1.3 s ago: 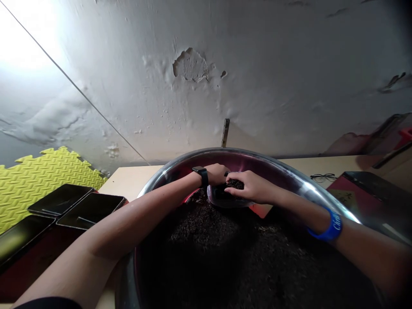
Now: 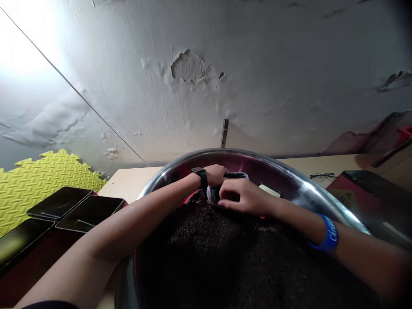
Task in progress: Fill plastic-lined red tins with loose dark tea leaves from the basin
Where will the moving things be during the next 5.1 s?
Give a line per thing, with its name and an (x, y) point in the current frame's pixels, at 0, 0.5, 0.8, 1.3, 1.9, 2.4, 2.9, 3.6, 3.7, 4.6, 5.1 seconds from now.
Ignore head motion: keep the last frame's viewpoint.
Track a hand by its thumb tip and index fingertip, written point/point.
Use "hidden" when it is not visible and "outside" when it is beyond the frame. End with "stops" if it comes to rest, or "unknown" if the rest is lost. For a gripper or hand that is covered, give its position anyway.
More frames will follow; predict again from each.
left hand: (230, 180)/(227, 182) (230, 182)/(230, 180) (233, 174)/(232, 172) (235, 173)/(231, 176) (235, 170)/(231, 176) (231, 169)/(228, 174) (231, 168)/(227, 174) (230, 170)/(226, 177) (229, 171)/(226, 177) (229, 172)/(227, 178) (225, 175)/(226, 177)
right hand: (222, 206)/(222, 204) (228, 253)/(226, 247) (230, 188)/(235, 196) (238, 194)/(227, 196) (239, 193)/(226, 197) (223, 243)/(212, 237) (227, 281)/(222, 282) (231, 184)/(228, 187) (231, 183)/(228, 186) (232, 180)/(230, 177) (240, 165)/(229, 161)

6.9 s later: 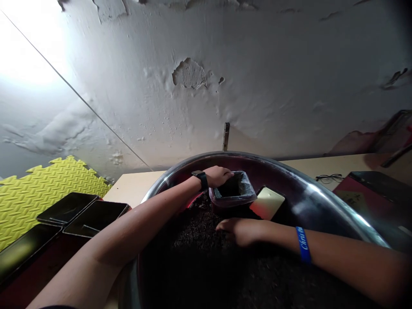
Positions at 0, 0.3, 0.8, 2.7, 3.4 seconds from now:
right hand: (229, 241)/(215, 231) (219, 264)/(208, 228) (232, 305)/(206, 262) unknown

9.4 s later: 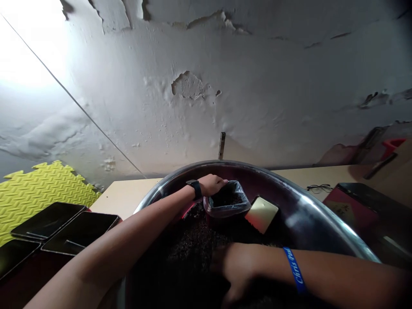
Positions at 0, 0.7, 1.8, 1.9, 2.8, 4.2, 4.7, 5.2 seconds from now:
right hand: outside/(218, 284) (217, 205)/(220, 202) (219, 308)/(224, 299) (210, 296)/(220, 284) (214, 306)/(216, 298) (208, 304)/(220, 299) (222, 197)/(223, 200) (235, 282)/(228, 267)

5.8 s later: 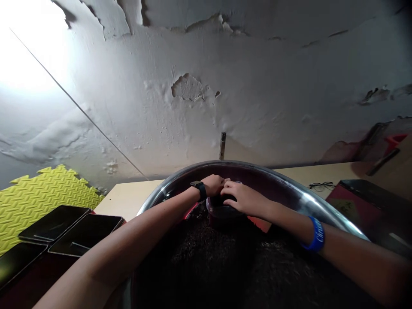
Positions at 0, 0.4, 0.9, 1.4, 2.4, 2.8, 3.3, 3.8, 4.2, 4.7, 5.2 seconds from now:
left hand: (229, 186)/(224, 191) (232, 179)/(223, 191) (232, 180)/(222, 191) (228, 176)/(228, 189) (230, 177)/(221, 192) (234, 180)/(223, 195) (233, 179)/(222, 194) stops
right hand: (225, 198)/(222, 196) (223, 285)/(211, 265) (232, 259)/(216, 269) (244, 196)/(239, 203) outside/(246, 301) (213, 238)/(217, 232) (214, 265)/(214, 254) (218, 302)/(221, 289) (220, 200)/(221, 199) (239, 199)/(224, 201) (226, 274)/(218, 267)

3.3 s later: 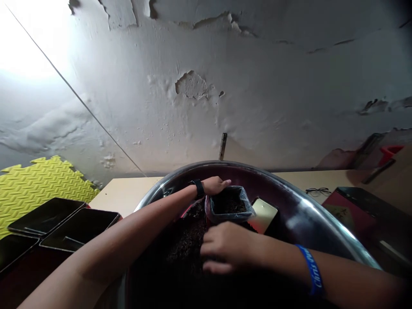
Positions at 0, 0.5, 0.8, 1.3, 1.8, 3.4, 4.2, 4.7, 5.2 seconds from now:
left hand: (233, 180)/(221, 194) (233, 180)/(220, 193) (233, 181)/(220, 193) (231, 180)/(221, 193) (231, 179)/(219, 193) (231, 181)/(219, 193) (230, 181)/(219, 192) (228, 180)/(220, 192) (224, 181)/(213, 189)
right hand: (211, 265)/(211, 253) (214, 302)/(217, 289) (220, 200)/(220, 199) (238, 200)/(223, 201) (223, 274)/(215, 267) unknown

